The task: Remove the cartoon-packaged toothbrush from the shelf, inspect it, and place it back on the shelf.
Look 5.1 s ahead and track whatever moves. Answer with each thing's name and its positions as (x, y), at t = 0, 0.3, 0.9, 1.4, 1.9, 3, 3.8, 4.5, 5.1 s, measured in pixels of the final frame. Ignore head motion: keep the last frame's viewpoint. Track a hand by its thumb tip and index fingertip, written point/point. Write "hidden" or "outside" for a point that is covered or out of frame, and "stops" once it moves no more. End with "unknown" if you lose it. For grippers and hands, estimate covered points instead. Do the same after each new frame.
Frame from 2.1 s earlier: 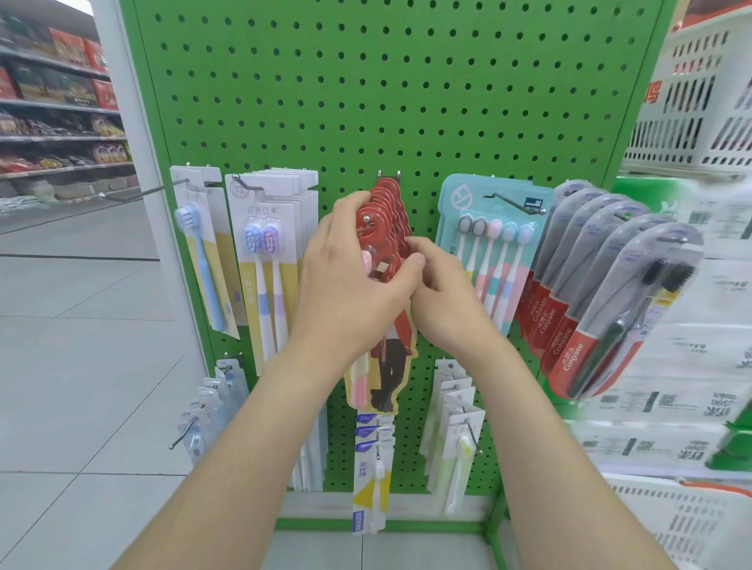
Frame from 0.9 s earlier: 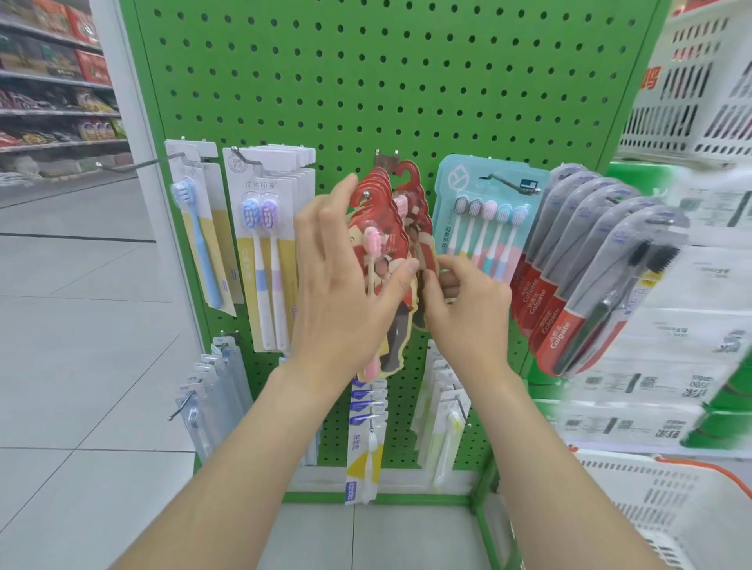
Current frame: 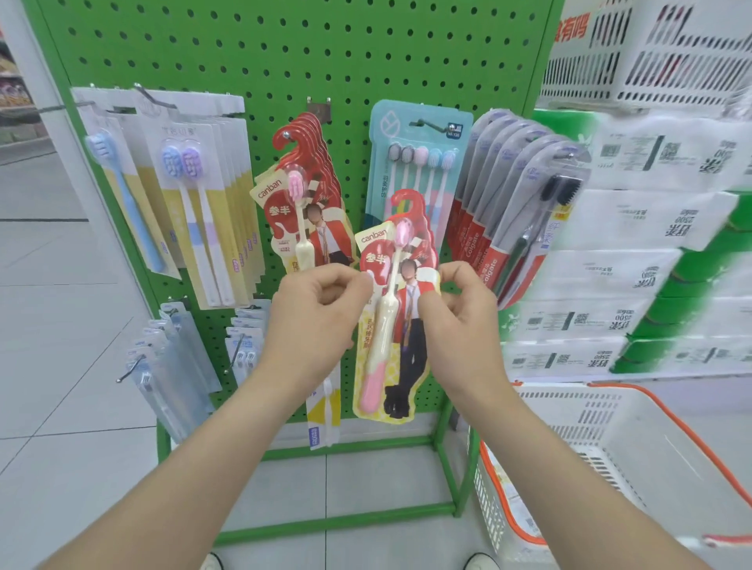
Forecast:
red and yellow cartoon toothbrush pack: (396, 311) (395, 329) (395, 337) (402, 361) (397, 365) (393, 373) (395, 353) (399, 348) (390, 357)
left hand: (365, 277)/(377, 296) (374, 290)/(383, 310) (398, 322)/(405, 317) (402, 324)/(408, 299) (393, 320)/(407, 303) (388, 347)/(414, 353) (394, 339)/(422, 326) (396, 341)/(387, 331) (399, 355)/(387, 325)
right hand: (424, 285)/(427, 296) (422, 289)/(408, 271) (422, 282)/(409, 287) (430, 273)/(411, 304) (417, 275)/(398, 316) (418, 281)/(421, 271) (430, 273)/(433, 246) (442, 283)/(442, 261) (417, 292)/(431, 279)

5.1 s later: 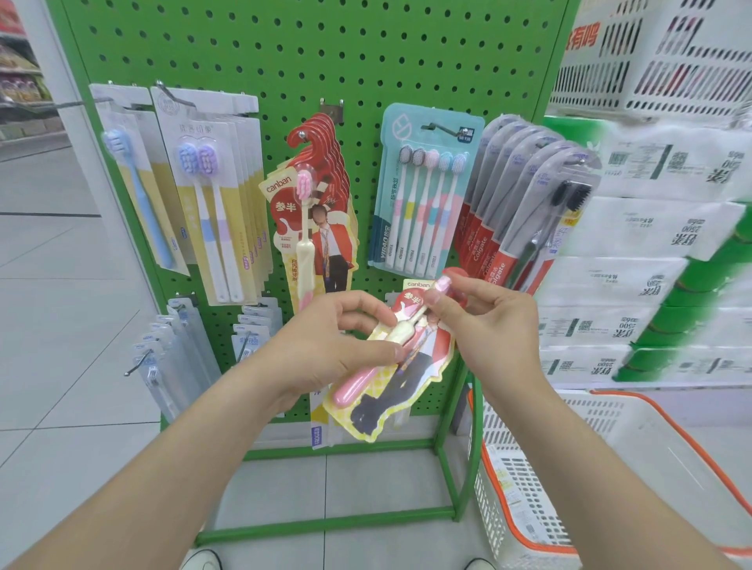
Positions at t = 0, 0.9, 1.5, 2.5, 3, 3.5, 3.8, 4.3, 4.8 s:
red and yellow cartoon toothbrush pack: (397, 357) (412, 328) (426, 336) (410, 292) (394, 325) (394, 331) (401, 320) (394, 329) (400, 297)
left hand: (407, 355)/(395, 325) (417, 359)/(422, 320) (443, 358)/(419, 324) (369, 310)/(379, 302) (377, 301)/(388, 288) (373, 289)/(378, 269) (441, 368)/(413, 274) (396, 333)/(405, 299) (401, 301)/(384, 269)
right hand: (426, 293)/(439, 281) (423, 277)/(451, 271) (442, 271)/(424, 268) (403, 342)/(416, 285) (405, 316)/(396, 313) (433, 285)/(414, 290) (415, 289)/(416, 305) (427, 289)/(438, 275) (432, 293)/(426, 291)

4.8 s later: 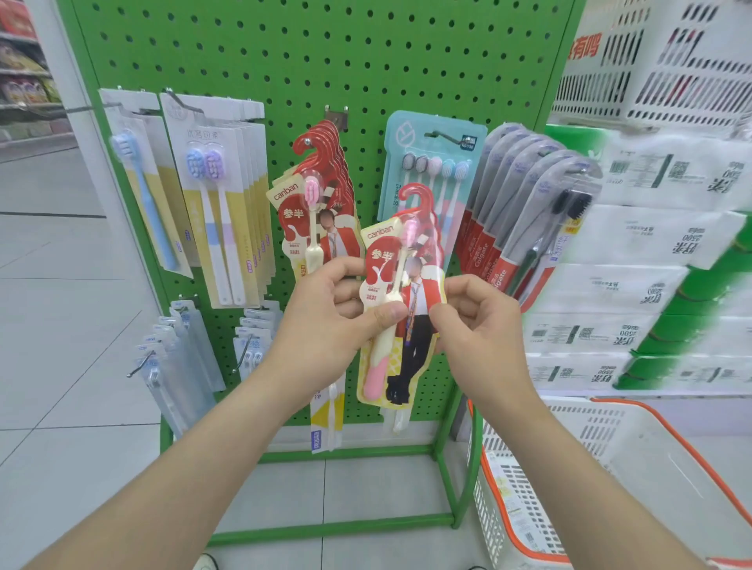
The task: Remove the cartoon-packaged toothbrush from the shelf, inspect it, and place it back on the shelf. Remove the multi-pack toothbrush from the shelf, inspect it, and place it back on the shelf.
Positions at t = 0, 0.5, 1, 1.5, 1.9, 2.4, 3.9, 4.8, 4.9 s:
red and yellow cartoon toothbrush pack: (402, 303) (410, 224) (368, 183) (359, 202) hidden hidden hidden hidden hidden
teal five-toothbrush multi-pack: (430, 188) (430, 188) (430, 188) (430, 188) (430, 188) (426, 198) (444, 267) (439, 382) (432, 386)
left hand: (403, 307)/(386, 275) (345, 231)/(312, 217) (359, 233)/(301, 209) (349, 225)/(305, 208) (350, 209)/(306, 164) (346, 219)/(298, 177) (395, 241)/(409, 267) (410, 269)/(408, 298) (403, 284)/(407, 304)
right hand: (434, 299)/(427, 297) (441, 247)/(438, 227) (400, 189)/(386, 173) (369, 215)/(358, 208) (378, 226)/(363, 214) (440, 238)/(459, 200) (472, 295)/(478, 276) (467, 353)/(468, 362) (465, 360)/(459, 377)

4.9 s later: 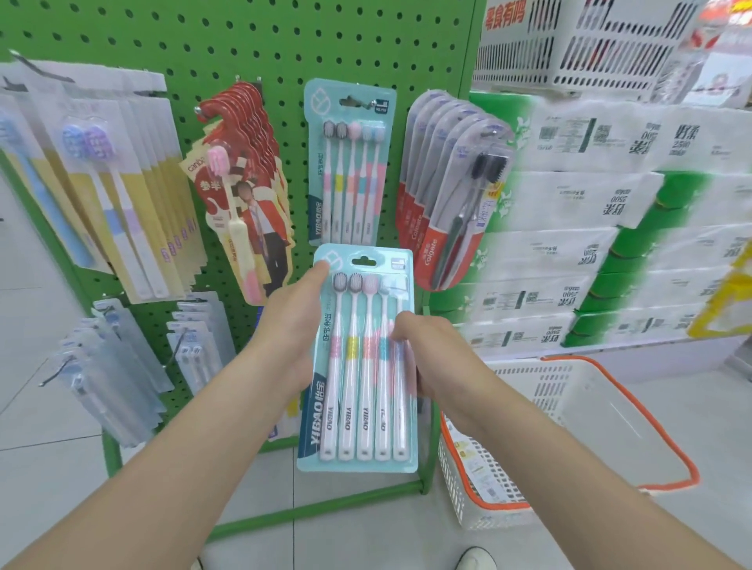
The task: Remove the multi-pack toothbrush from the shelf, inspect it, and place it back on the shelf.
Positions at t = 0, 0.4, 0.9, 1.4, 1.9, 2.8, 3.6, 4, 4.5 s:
teal five-toothbrush multi-pack: (361, 358) (364, 396) (367, 393) (369, 368) (363, 375) (358, 380) (368, 368) (383, 340) (369, 385)
left hand: (331, 259)/(340, 281) (358, 286)/(367, 307) (364, 283)/(371, 312) (387, 286)/(395, 296) (382, 262)/(398, 288) (347, 244)/(369, 296) (310, 258)/(358, 306) (328, 315)/(357, 324) (363, 320)/(369, 330)
right hand: (396, 330)/(395, 348) (428, 285)/(413, 317) (433, 296)/(424, 310) (381, 307)/(393, 298) (377, 300)/(372, 296) (348, 341)/(359, 320) (345, 334)/(336, 389) (397, 319)/(371, 334) (376, 340)/(374, 350)

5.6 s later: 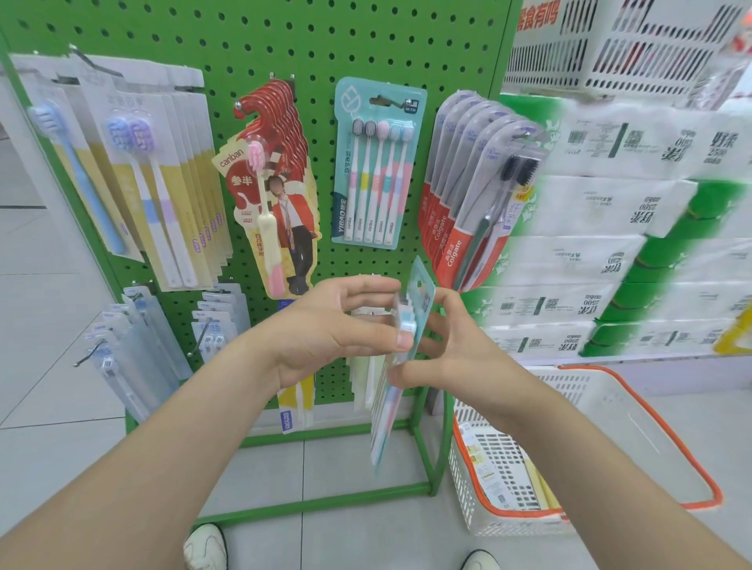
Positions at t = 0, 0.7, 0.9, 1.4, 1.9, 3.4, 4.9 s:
teal five-toothbrush multi-pack: (397, 364) (402, 368) (402, 359) (395, 356) (392, 355) (368, 266) (349, 267)
teal five-toothbrush multi-pack: (375, 167) (375, 167) (375, 167) (375, 167) (375, 167) (375, 167) (400, 174)
left hand: (406, 346)/(406, 290) (398, 278)/(409, 305) (386, 262)/(400, 288) (370, 257)/(385, 293) (361, 306)/(374, 312) (358, 215)/(363, 233) (344, 218)/(343, 237)
right hand: (390, 383)/(403, 301) (394, 295)/(381, 303) (399, 293)/(374, 312) (391, 307)/(374, 360) (401, 326)/(391, 349) (432, 274)/(437, 239) (455, 88)/(425, 75)

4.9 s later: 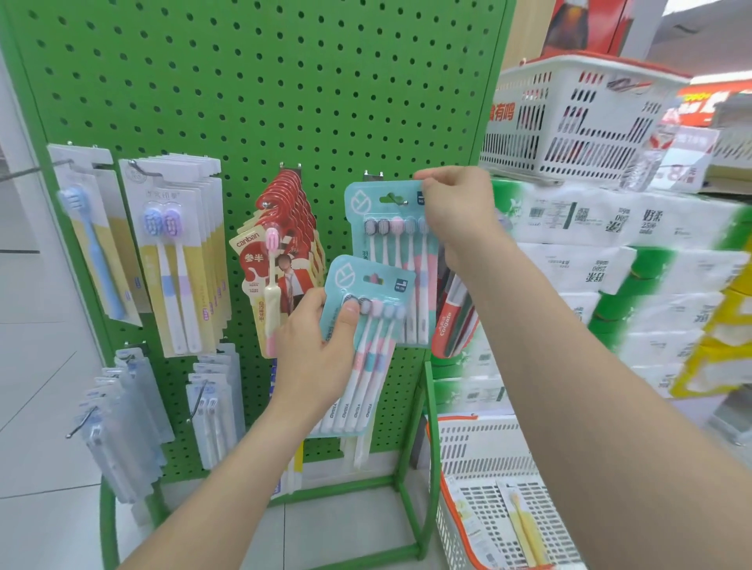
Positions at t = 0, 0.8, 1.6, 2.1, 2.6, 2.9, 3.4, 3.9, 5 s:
teal five-toothbrush multi-pack: (362, 347) (372, 349) (425, 295) (412, 279) (413, 287) stops
teal five-toothbrush multi-pack: (396, 256) (427, 314) (487, 377) (454, 397) (400, 404) (391, 424) (396, 433) (410, 425) (433, 415)
left hand: (349, 294)/(347, 310) (337, 286)/(328, 313) (384, 229)/(380, 258) (364, 273)/(346, 242) (374, 320)/(381, 335) (377, 324)/(402, 348) (386, 327)/(403, 354) (415, 360)/(427, 346) (453, 360)/(443, 340)
right hand: (440, 190)/(416, 179) (473, 234)/(458, 218) (528, 293)/(519, 282) (499, 304)/(495, 295) (467, 316)/(463, 308) (460, 324)/(457, 312) (463, 331)/(453, 327) (425, 359)/(440, 322) (447, 328)/(440, 355)

